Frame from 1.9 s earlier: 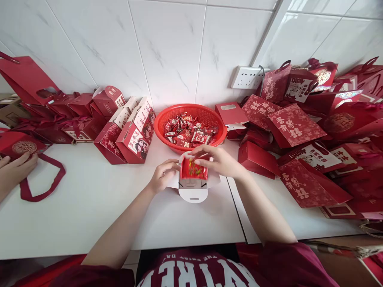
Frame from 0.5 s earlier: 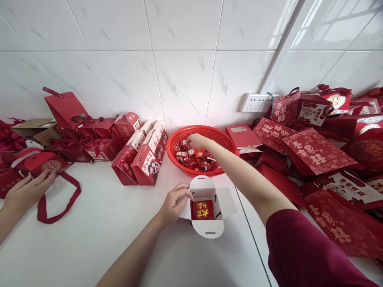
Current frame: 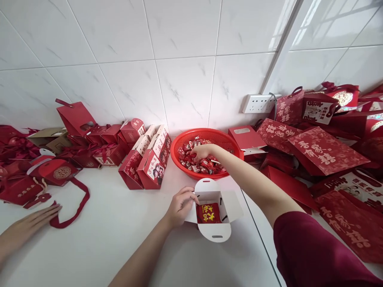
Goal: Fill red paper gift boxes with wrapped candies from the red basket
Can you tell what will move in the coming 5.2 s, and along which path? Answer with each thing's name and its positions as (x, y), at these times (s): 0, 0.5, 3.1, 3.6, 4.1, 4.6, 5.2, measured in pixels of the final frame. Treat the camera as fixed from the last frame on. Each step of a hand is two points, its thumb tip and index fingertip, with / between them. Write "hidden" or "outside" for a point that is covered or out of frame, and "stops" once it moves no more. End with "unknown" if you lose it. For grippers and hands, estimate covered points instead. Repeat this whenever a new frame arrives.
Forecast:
red candy with white label: hidden (212, 169) (218, 213) stops
left hand: (193, 200)/(199, 205) (196, 198)/(200, 203) outside unknown
right hand: (196, 162)/(190, 159) (216, 175)/(209, 171) outside (216, 160)/(209, 163) (215, 165)/(210, 164) (227, 192)/(216, 183) (236, 214)/(233, 203)

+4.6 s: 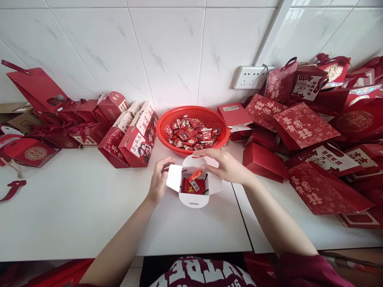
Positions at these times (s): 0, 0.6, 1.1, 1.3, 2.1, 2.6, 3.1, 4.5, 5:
red gift box with white interior and cord handle: (194, 183) (196, 181) (196, 181) (194, 181) (192, 187) (127, 187) (86, 150) hidden hidden
left hand: (166, 172)/(171, 159) (184, 181)/(184, 164) (186, 181)/(190, 170) (186, 182)/(190, 174) (189, 202)/(193, 179) (118, 200)/(117, 180) (96, 152)/(87, 146) unknown
right hand: (204, 165)/(195, 158) (214, 185)/(212, 177) (210, 207)/(199, 179) (203, 189)/(202, 181) (202, 182)/(194, 183) (204, 184)/(197, 183) (197, 188)/(190, 189) (195, 184)/(190, 186) (198, 184)/(191, 180)

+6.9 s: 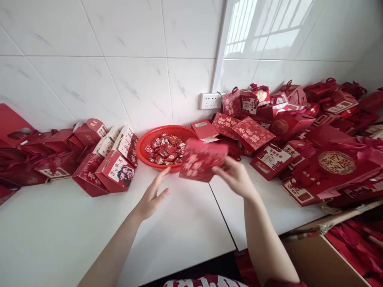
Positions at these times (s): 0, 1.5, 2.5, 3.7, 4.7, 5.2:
red floral paper gift box: (202, 161) (175, 198) (178, 208) (179, 195) (173, 184) (173, 185)
left hand: (170, 189)/(169, 169) (168, 197)/(171, 192) (168, 190)/(174, 185) (170, 185)/(174, 187) (163, 179)/(169, 172) (162, 188)/(168, 176)
right hand: (215, 168)/(216, 169) (183, 186)/(183, 181) (175, 192)/(167, 190) (182, 179)/(180, 189) (187, 177)/(181, 172) (177, 154)/(177, 155)

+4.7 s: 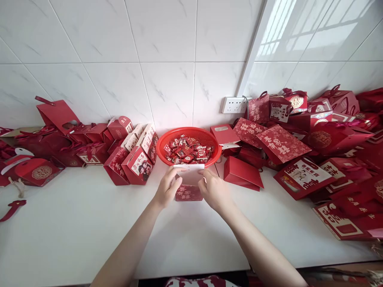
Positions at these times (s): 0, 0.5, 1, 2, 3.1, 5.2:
red wrapped candy: hidden hidden hidden hidden (186, 154) (189, 190)
left hand: (181, 177)/(187, 171) (180, 187)/(186, 176) (179, 185)/(185, 177) (181, 196)/(188, 184) (180, 192)/(187, 181) (179, 192)/(185, 179)
right hand: (204, 179)/(198, 173) (195, 154)/(195, 156) unknown

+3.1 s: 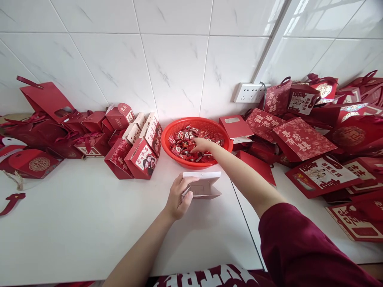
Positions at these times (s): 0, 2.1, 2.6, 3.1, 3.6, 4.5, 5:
red floral paper gift box: (201, 186) (201, 184) (201, 184) (200, 182) (201, 182) (210, 184) (209, 182)
red wrapped candy: (191, 147) (200, 189) (200, 189) (200, 189) hidden hidden hidden
left hand: (192, 191)/(199, 179) (191, 191)/(196, 176) (191, 192)/(197, 179) (190, 189)/(195, 176) (193, 186)/(197, 173) (191, 150)/(194, 140) unknown
right hand: (192, 153)/(191, 145) (192, 143)/(193, 141) (192, 147)/(193, 145) (196, 141)/(191, 141) (218, 168)/(211, 164) (216, 197)/(215, 178) (216, 196)/(215, 176)

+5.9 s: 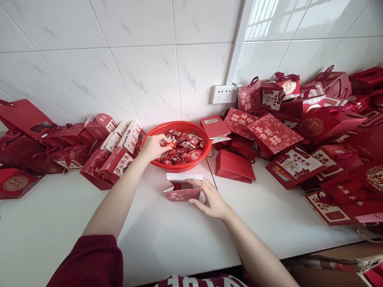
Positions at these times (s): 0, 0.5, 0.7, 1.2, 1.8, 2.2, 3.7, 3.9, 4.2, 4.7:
red floral paper gift box: (184, 188) (189, 194) (188, 197) (186, 197) (177, 189) (177, 192) (111, 227) (43, 236) (88, 207) (89, 204)
red candy with gold lettering: (169, 144) (186, 193) (188, 200) (184, 201) (184, 201) hidden hidden hidden hidden hidden
left hand: (172, 147)/(168, 143) (185, 194)/(190, 191) (189, 203)/(194, 196) (185, 208)/(190, 187) (163, 202)/(165, 180) (164, 202)/(172, 191) (92, 230)/(103, 224) outside/(13, 255) (74, 213)/(78, 227) (75, 209)/(73, 227)
right hand: (191, 201)/(188, 182) (198, 203)/(191, 197) (201, 201)/(195, 202) (198, 202)/(192, 195) (188, 192)/(179, 185) (184, 199)/(190, 172) (194, 189)/(187, 186) (198, 187)/(190, 190) (186, 201)/(181, 204) (177, 211)/(173, 210)

